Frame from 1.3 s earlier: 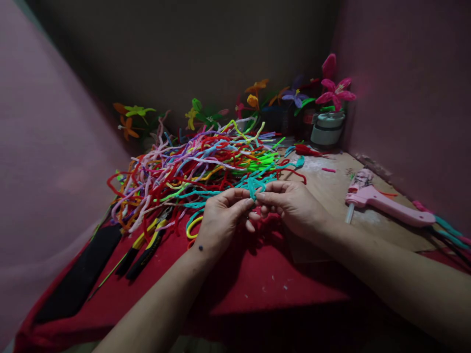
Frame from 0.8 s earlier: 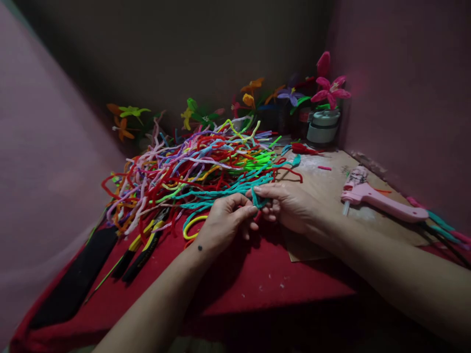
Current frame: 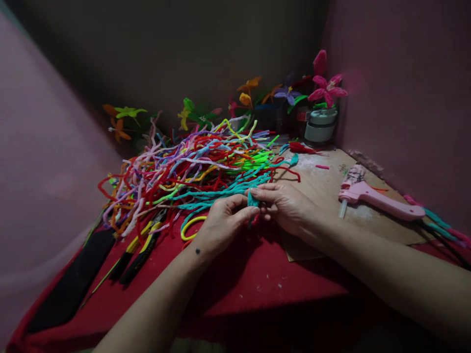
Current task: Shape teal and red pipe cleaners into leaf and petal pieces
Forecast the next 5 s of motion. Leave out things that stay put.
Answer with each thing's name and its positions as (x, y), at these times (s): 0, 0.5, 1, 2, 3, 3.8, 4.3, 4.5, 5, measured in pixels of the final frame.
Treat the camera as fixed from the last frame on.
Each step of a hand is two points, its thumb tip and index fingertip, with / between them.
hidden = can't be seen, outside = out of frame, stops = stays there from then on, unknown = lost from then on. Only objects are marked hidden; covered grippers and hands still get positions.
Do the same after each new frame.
teal pipe cleaner leaf with stem: (252, 200) (252, 211) (247, 206) (248, 202) (250, 197) (251, 200) (250, 198) (251, 200) (251, 202)
left hand: (259, 209)/(256, 217) (257, 211)/(251, 222) (254, 207)/(245, 222) (254, 211)/(251, 217) (248, 205)/(245, 209) (244, 211)/(246, 212) (245, 208)/(252, 205) (245, 210)/(251, 209) (244, 211)/(252, 210)
right hand: (251, 192)/(253, 196) (251, 196)/(254, 205) (249, 193)/(256, 200) (246, 200)/(252, 200) (256, 204)/(257, 211) (254, 211)/(254, 212) (252, 210)/(254, 213) (251, 210)/(255, 213) (258, 209)/(256, 214)

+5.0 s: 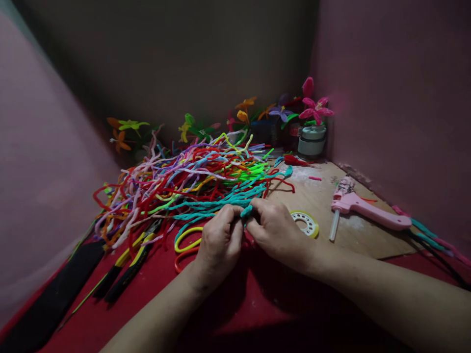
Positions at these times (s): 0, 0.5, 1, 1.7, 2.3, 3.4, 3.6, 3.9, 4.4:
teal pipe cleaner leaf with stem: (247, 212) (238, 202) (240, 204) (238, 210) (234, 211) (238, 220) (241, 233) (244, 237) (238, 219)
left hand: (240, 221)/(247, 220) (242, 208)/(242, 208) (240, 210)/(241, 212) (240, 212)/(245, 211) (243, 215)/(240, 223) (239, 210)/(237, 213) (238, 210)/(234, 219) (240, 211)/(237, 218) (237, 204)/(237, 214)
right hand: (254, 219)/(252, 224) (243, 211)/(245, 222) (240, 214)/(247, 224) (239, 226)/(247, 232) (237, 227)/(247, 235) (236, 231)/(248, 236) (235, 226)/(245, 237) (235, 230)/(244, 235) (234, 226)/(247, 231)

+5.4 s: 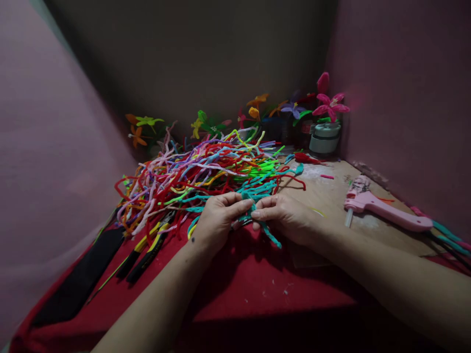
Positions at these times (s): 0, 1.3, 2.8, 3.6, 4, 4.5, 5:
teal pipe cleaner leaf with stem: (252, 208) (262, 199) (260, 198) (265, 198) (267, 191) (268, 186) (264, 186)
scissors with yellow and orange handles: (191, 232) (191, 232) (191, 232) (191, 232) (224, 230) (216, 230) (227, 209)
left hand: (253, 204)/(251, 208) (257, 205)/(255, 210) (258, 203)/(254, 206) (271, 219)/(259, 225) (229, 223)/(225, 225) (215, 235)/(221, 225) (223, 223)/(232, 207)
right hand: (252, 216)/(255, 219) (257, 202)/(268, 204) (260, 200)/(269, 208) (261, 200)/(261, 205) (267, 190)/(273, 197) (268, 186)/(275, 188) (266, 188)/(271, 192)

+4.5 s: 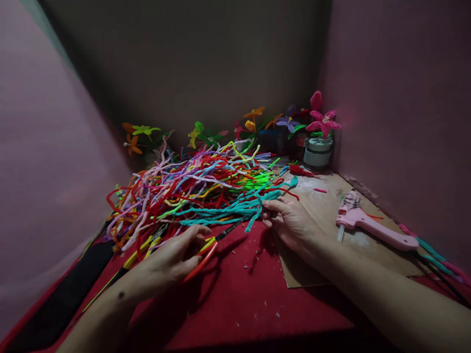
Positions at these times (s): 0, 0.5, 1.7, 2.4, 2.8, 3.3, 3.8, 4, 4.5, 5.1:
teal pipe cleaner leaf with stem: (263, 203) (259, 204) (256, 211) (251, 214) (249, 227) (253, 220) (257, 218) (259, 217) (261, 212) (253, 186)
scissors with yellow and orange handles: (210, 249) (221, 226) (220, 235) (223, 252) stops
left hand: (209, 253)/(216, 240) (218, 240)/(228, 222) (210, 242)/(216, 241) (258, 222)/(253, 226) (257, 224)/(255, 240) (258, 225)/(259, 238) (259, 227)/(262, 236) (258, 229)/(263, 235) (244, 214)/(248, 227) (252, 203)/(242, 211)
right hand: (264, 203)/(270, 204) (261, 206)/(266, 209) (254, 215)/(260, 217) (255, 209)/(249, 213) (257, 218)/(246, 219) (253, 213)/(250, 225) (251, 217)/(251, 226) (257, 212)/(257, 221) (259, 208)/(262, 213) (245, 235)/(249, 245)

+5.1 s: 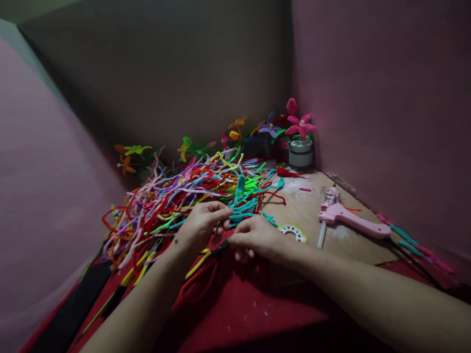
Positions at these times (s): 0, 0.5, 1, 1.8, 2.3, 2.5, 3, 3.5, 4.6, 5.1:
teal pipe cleaner leaf with stem: (238, 193) (286, 179) (286, 188) stops
long teal pipe cleaner: hidden hidden hidden (215, 190) (248, 200) (255, 193) (266, 195) (262, 194) (264, 195) (280, 191)
left hand: (235, 210)/(227, 219) (284, 184)/(278, 192) (233, 192)/(230, 199) (195, 209)/(201, 208) (228, 223)/(229, 218) (221, 222)/(227, 224) (227, 229)/(229, 237) (217, 219)/(216, 228) (221, 225)/(222, 222) (219, 228)/(217, 201)
right hand: (232, 242)/(236, 251) (230, 269)/(234, 270) (228, 274)/(232, 276) (226, 273)/(234, 283) (245, 201)/(237, 207) (253, 187)/(253, 196) (290, 159)/(287, 163) (302, 150)/(296, 154) (246, 198)/(253, 195) (240, 210)/(241, 212)

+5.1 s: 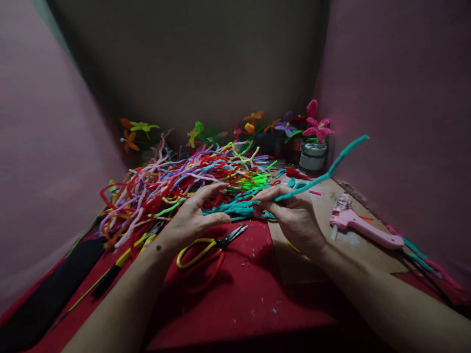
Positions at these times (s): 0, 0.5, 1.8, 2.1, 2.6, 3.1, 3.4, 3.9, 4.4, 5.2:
scissors with yellow and orange handles: (213, 250) (213, 250) (213, 250) (213, 250) (213, 250) (213, 250) (215, 251) (215, 253) (233, 223) (236, 221)
long teal pipe cleaner: (309, 185) (295, 189) (285, 189) (289, 193) (302, 196) (306, 192) (309, 191) (301, 193) (299, 197) (302, 199)
left hand: (232, 217)/(232, 189) (243, 216)/(244, 220) (232, 209)/(233, 214) (239, 216)/(238, 212) (235, 214)/(236, 215) (220, 209)/(216, 216) (209, 233)/(207, 236) (205, 259)/(205, 262) (216, 234)/(223, 214) (219, 231)/(225, 223)
right hand: (261, 200)/(262, 202) (251, 214)/(250, 213) (252, 212)/(254, 212) (254, 212)/(255, 209) (252, 212)/(254, 223) (261, 196)/(262, 203) (267, 190)/(266, 195) (268, 189)/(265, 194) (266, 194)/(262, 199) (265, 195)/(261, 204)

